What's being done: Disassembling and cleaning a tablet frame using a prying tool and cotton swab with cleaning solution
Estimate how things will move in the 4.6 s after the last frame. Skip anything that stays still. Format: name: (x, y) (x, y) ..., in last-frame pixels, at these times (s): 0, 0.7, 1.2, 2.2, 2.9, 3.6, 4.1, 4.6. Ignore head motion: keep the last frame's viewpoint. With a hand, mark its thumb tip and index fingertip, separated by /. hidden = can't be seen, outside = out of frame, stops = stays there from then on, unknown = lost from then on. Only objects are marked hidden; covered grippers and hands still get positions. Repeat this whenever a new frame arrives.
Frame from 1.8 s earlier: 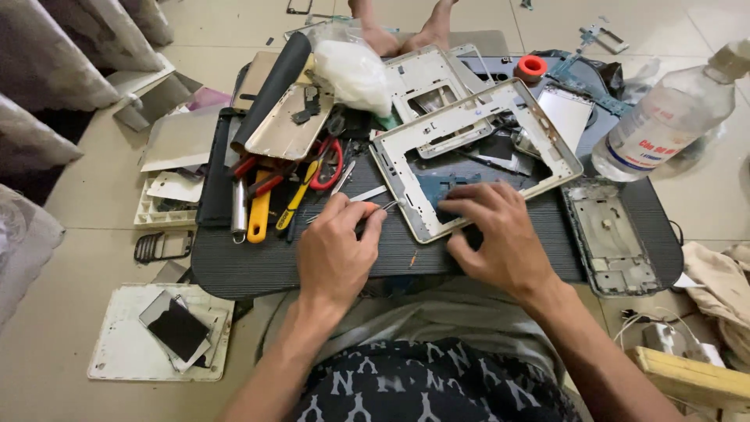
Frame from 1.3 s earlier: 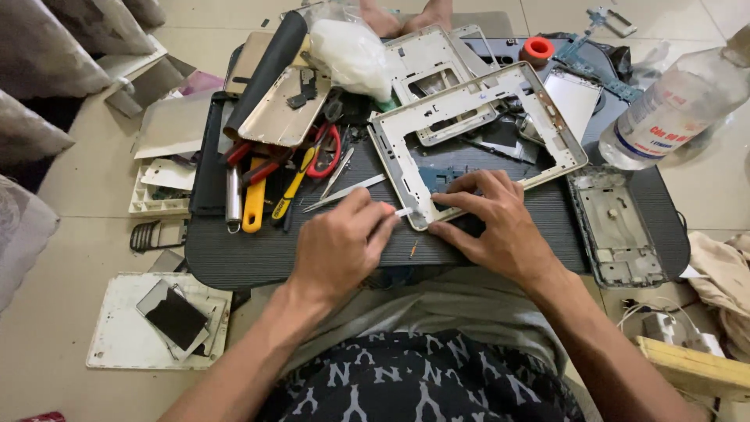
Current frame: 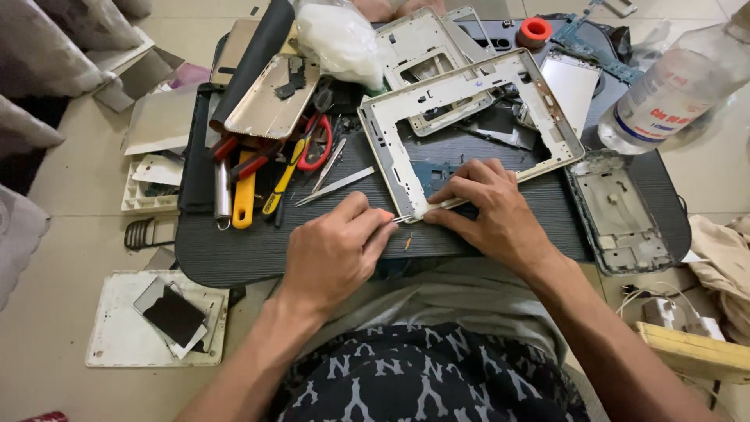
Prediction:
metal prying tool with orange and black handle: (391, 220) (378, 220) (378, 224) (375, 219) (372, 211) (374, 219) (376, 211) (379, 210)
left hand: (392, 223)/(379, 228) (375, 225)/(363, 231) (376, 226)/(367, 230) (372, 225)/(362, 229) (372, 214)/(362, 221) (374, 223)/(366, 227) (377, 214)/(372, 218) (382, 214)/(377, 214)

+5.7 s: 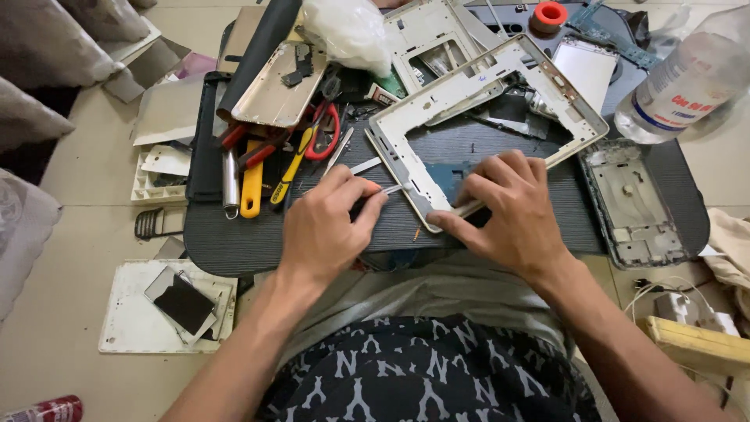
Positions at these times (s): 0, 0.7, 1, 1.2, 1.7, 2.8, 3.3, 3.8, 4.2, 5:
metal prying tool with orange and black handle: (383, 192) (381, 198) (380, 197) (385, 200) (393, 209) (380, 196) (372, 186) (383, 194) stops
left hand: (383, 198)/(376, 199) (382, 201)/(377, 203) (380, 200)/(375, 204) (385, 205)/(378, 206) (391, 213)/(388, 216) (383, 200)/(378, 202) (372, 190)/(365, 193) (383, 200)/(377, 201) (382, 189)/(375, 192) (386, 193)/(379, 195)
right hand: (430, 215)/(461, 204) (414, 210)/(426, 169) (415, 212)/(429, 171) (413, 209)/(427, 170) (424, 205)/(423, 190) (414, 213)/(420, 194) stops

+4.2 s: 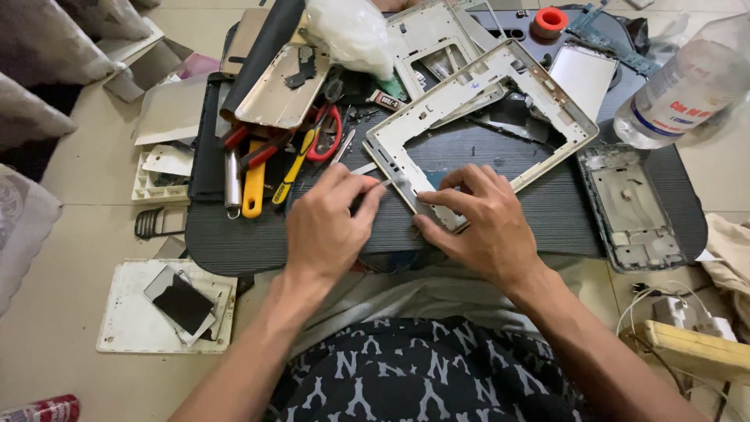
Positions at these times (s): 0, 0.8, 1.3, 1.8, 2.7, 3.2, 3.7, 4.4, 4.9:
metal prying tool with orange and black handle: (380, 186) (383, 189) (386, 193) stops

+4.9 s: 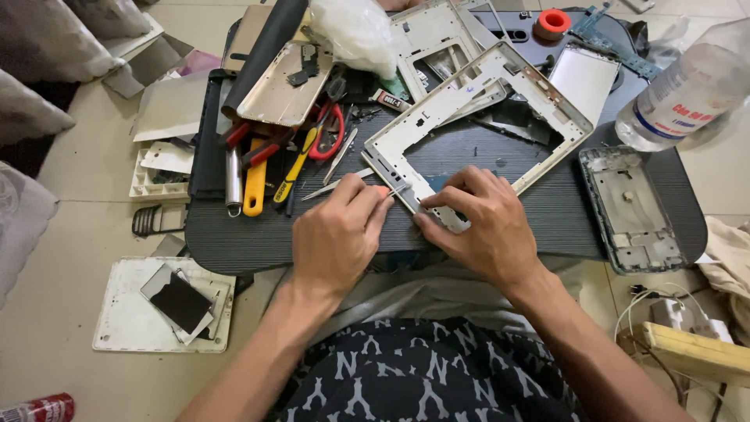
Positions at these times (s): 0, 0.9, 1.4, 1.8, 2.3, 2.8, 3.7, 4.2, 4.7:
metal prying tool with orange and black handle: (389, 195) (377, 195) (379, 195) (378, 199) (376, 194) (374, 198) (363, 183) (377, 198) (375, 194)
left hand: (392, 198)/(379, 204) (379, 199)/(370, 205) (374, 202)/(368, 206) (379, 206)/(371, 207) (374, 200)/(368, 204) (376, 203)/(369, 204) (365, 189)/(360, 190) (375, 203)/(370, 208) (371, 194)/(365, 204)
right hand: (418, 213)/(427, 207) (420, 209)/(430, 206) (421, 209)/(430, 206) (421, 210)/(432, 207) (422, 211)/(433, 207) (403, 193)/(407, 189) (399, 199)/(400, 180) stops

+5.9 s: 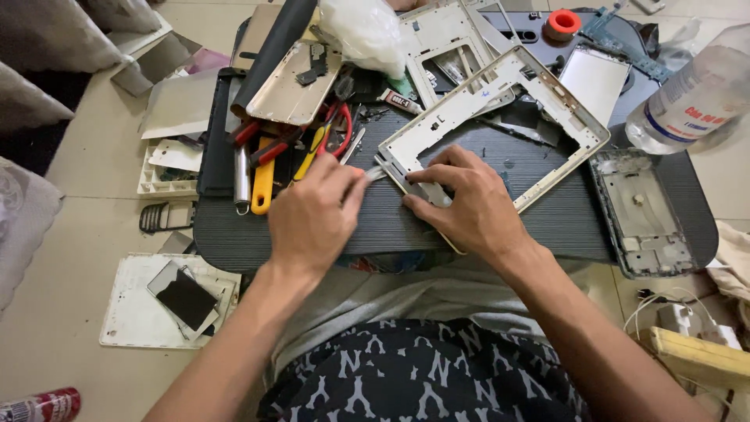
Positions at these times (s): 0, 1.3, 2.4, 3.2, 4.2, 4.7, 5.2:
metal prying tool with orange and black handle: (364, 175) (390, 192) (378, 190) (371, 179) (370, 178) (381, 191) (360, 179)
left hand: (365, 180)/(359, 184) (389, 197)/(382, 195) (374, 195)/(369, 200) (373, 184)/(366, 189) (371, 185)/(362, 191) (383, 196)/(374, 202) (364, 184)/(357, 191)

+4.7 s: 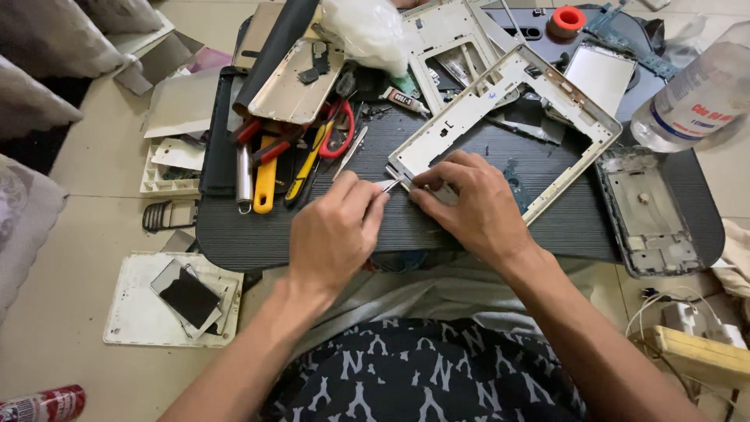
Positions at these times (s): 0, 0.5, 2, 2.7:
metal prying tool with orange and black handle: (383, 191) (363, 179) (384, 180) (379, 174)
left hand: (385, 196)/(377, 202) (367, 184)/(360, 191) (388, 185)/(381, 188) (381, 178)/(372, 183)

